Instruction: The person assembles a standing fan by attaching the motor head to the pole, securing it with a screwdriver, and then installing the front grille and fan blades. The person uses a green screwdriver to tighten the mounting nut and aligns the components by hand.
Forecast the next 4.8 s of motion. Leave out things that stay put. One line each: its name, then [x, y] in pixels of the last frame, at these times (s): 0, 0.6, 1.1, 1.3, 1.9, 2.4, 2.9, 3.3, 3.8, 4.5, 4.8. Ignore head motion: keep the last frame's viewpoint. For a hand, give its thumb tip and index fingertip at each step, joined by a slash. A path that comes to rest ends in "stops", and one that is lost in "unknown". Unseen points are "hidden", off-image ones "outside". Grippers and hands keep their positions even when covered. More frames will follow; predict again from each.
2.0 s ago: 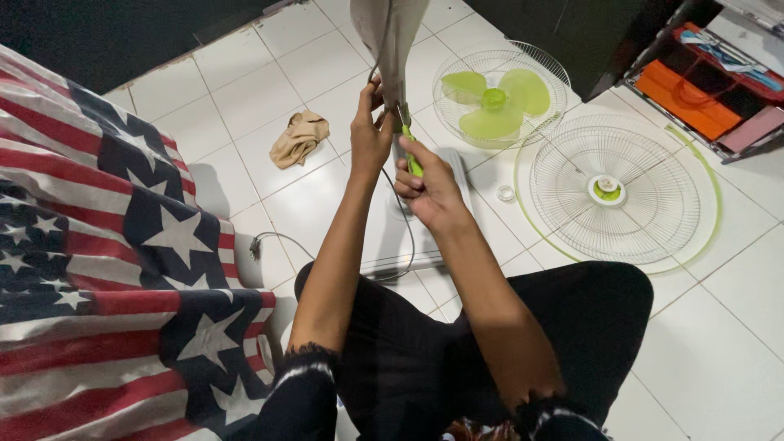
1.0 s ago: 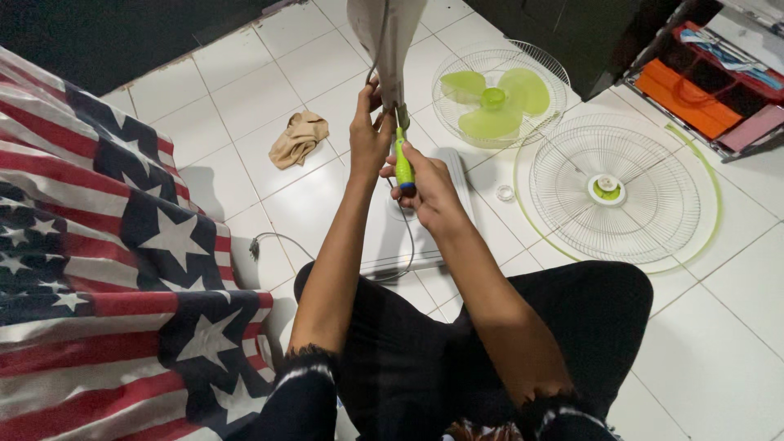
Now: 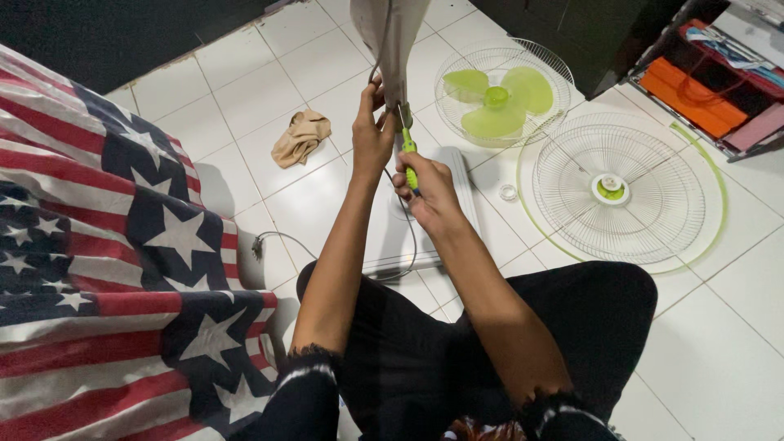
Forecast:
left hand: [392, 113]/[378, 78] [391, 114]/[377, 77] [391, 113]/[376, 77] [392, 112]/[377, 77] [392, 113]/[377, 77] [391, 113]/[377, 76] [393, 112]/[384, 81] [398, 114]/[391, 87] [396, 110]/[394, 91] stops
right hand: [404, 152]/[402, 162] [407, 150]/[405, 160] [403, 151]/[403, 164] [408, 152]/[397, 167] [414, 148]/[399, 163] [406, 149]/[399, 161] [405, 145]/[404, 157] [406, 151]/[419, 162] [416, 138]/[396, 147] [409, 150]/[420, 147] [403, 150]/[410, 145]

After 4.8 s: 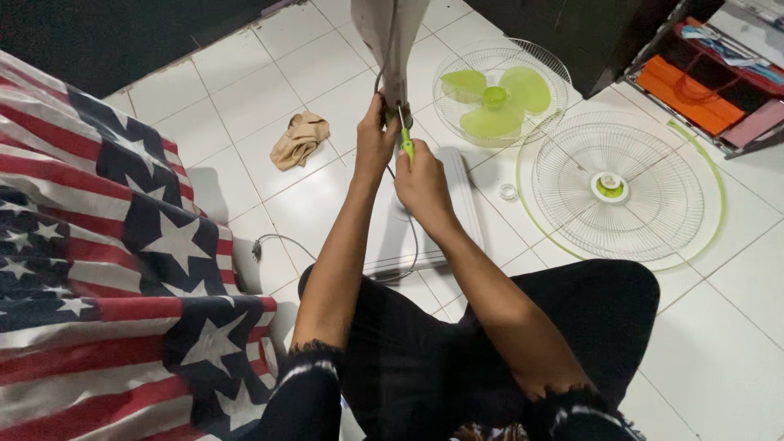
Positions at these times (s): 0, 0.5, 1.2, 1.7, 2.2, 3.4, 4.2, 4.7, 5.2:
green-handled screwdriver: [407, 143] [411, 140] [410, 139] [404, 144] [408, 140] [411, 142] [408, 138] [420, 134] [437, 139]
left hand: [398, 114]/[393, 93] [399, 112]/[392, 93] [388, 106]/[395, 95] [389, 102]/[395, 93] [387, 102]/[396, 97] [387, 103]/[395, 95] [391, 102]/[397, 96] [408, 132]/[391, 94] [380, 176]/[371, 179]
right hand: [402, 149]/[408, 144] [406, 148]/[409, 156] [408, 154]/[418, 156] [409, 143]/[391, 145] [405, 153]/[420, 154] [405, 150]/[417, 152] [412, 139]/[398, 147] [416, 141]/[421, 145] [434, 152]/[435, 156]

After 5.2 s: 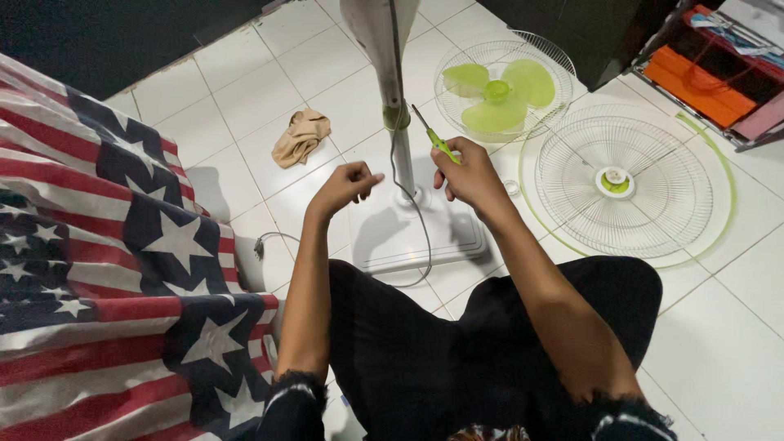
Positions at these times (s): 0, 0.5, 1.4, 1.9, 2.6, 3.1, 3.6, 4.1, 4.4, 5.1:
green-handled screwdriver: [436, 138] [430, 140] [437, 66] [499, 61] [460, 135] [456, 126] [455, 128] [457, 128] [459, 125] [458, 117]
white fan stand with base and cord: [396, 116] [394, 118] [394, 118] [420, 116] [419, 120] [419, 119] [422, 117] stops
left hand: [380, 176]/[372, 179] [412, 147]/[396, 119] [411, 120]/[396, 114] [436, 120]/[420, 123] [421, 133]/[417, 115] [423, 130]/[422, 121] [427, 124]/[415, 104] stops
right hand: [433, 151]/[435, 156] [430, 156]/[431, 143] [449, 83]/[451, 45] [505, 83]/[507, 62] [461, 148]/[479, 133] [458, 142]/[472, 135] [453, 144]/[476, 145] [447, 140]/[478, 146] [451, 134]/[480, 149] [454, 121]/[486, 155]

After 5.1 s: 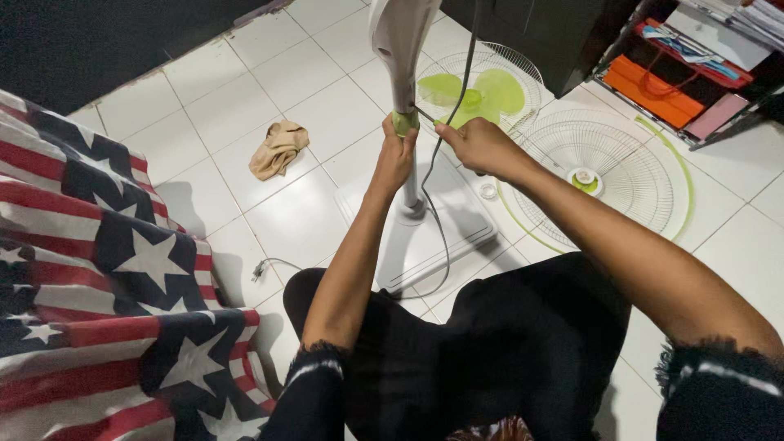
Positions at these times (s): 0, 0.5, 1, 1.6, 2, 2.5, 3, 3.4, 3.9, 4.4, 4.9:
green-handled screwdriver: [441, 125] [436, 134] [437, 132] [434, 128] [436, 129] [435, 130] [437, 132] [454, 137] [494, 237] [476, 253] [473, 254]
white fan stand with base and cord: [405, 121] [404, 125] [404, 126] [404, 125] [402, 126] [404, 125] [401, 126] [403, 124] [393, 128] [387, 132] [367, 123]
left hand: [412, 129]/[396, 112] [380, 93]/[410, 99] [380, 94]/[408, 100] [380, 95]/[407, 98] [380, 96]/[407, 99] [378, 95]/[405, 97] [378, 97]/[405, 99] [384, 99]/[404, 97] [402, 207]/[377, 181] [432, 287]/[389, 249] [412, 270]/[374, 238]
right hand: [437, 129]/[470, 161] [432, 148]/[453, 149] [427, 143]/[455, 162] [431, 132]/[460, 165] [430, 136]/[454, 158] [426, 146]/[455, 149] [428, 141]/[456, 161] [446, 152]/[475, 155] [487, 247]/[495, 246] [474, 265]/[484, 260] [480, 261]/[484, 256]

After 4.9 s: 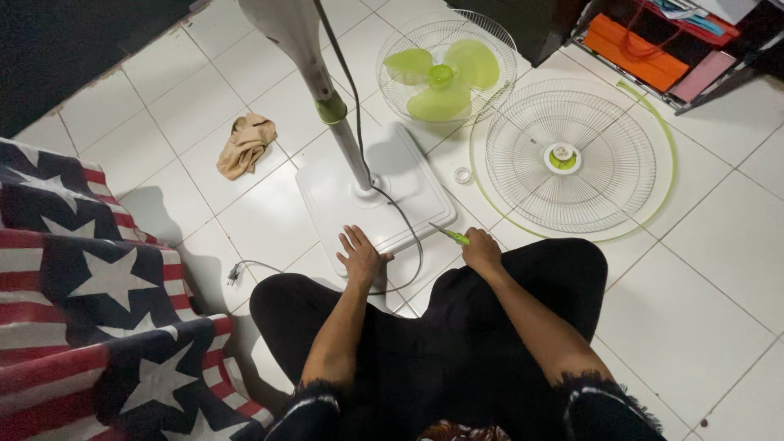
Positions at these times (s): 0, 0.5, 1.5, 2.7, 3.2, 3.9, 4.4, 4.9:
white fan stand with base and cord: [332, 108] [316, 102] [309, 96] stops
green three-blade fan propeller: [441, 77] [441, 77] [441, 77] [441, 77] [441, 77] [441, 76] [440, 73] [469, 101]
left hand: [394, 258]/[353, 228] [380, 250]/[339, 220] [398, 235]/[389, 241] [423, 219]/[413, 203] [425, 223]/[414, 197] [423, 227]/[412, 197] [423, 227]/[414, 197] [394, 166]/[411, 163]
right hand: [464, 243]/[467, 237] [482, 246]/[482, 241] [465, 246]/[469, 242] [457, 124]/[458, 126] [452, 114]/[451, 119] [451, 114]/[448, 117] [449, 109]/[448, 108] [531, 162]/[525, 161]

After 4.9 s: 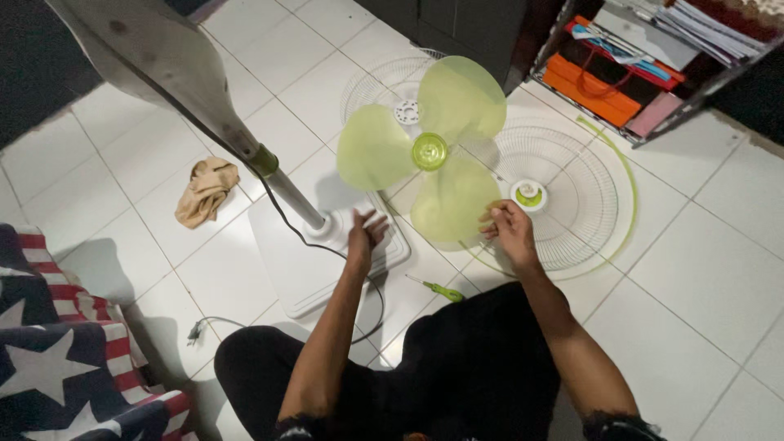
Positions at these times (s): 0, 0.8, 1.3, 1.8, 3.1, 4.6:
green three-blade fan propeller: [429, 151] [550, 186] [550, 199] [554, 202] stops
white wire rear fan grille: [407, 110] [407, 110] [407, 110] [407, 110] [409, 118] [514, 188]
left hand: [357, 217]/[376, 211] [394, 232]/[398, 222] [339, 238]/[345, 229] [264, 202]/[236, 195] [153, 117]/[109, 101] [370, 210]/[381, 202]
right hand: [495, 210]/[489, 209] [589, 251]/[586, 244] [563, 244]/[562, 244] [514, 210]/[532, 194] [432, 154]/[430, 155] [681, 260]/[713, 241]

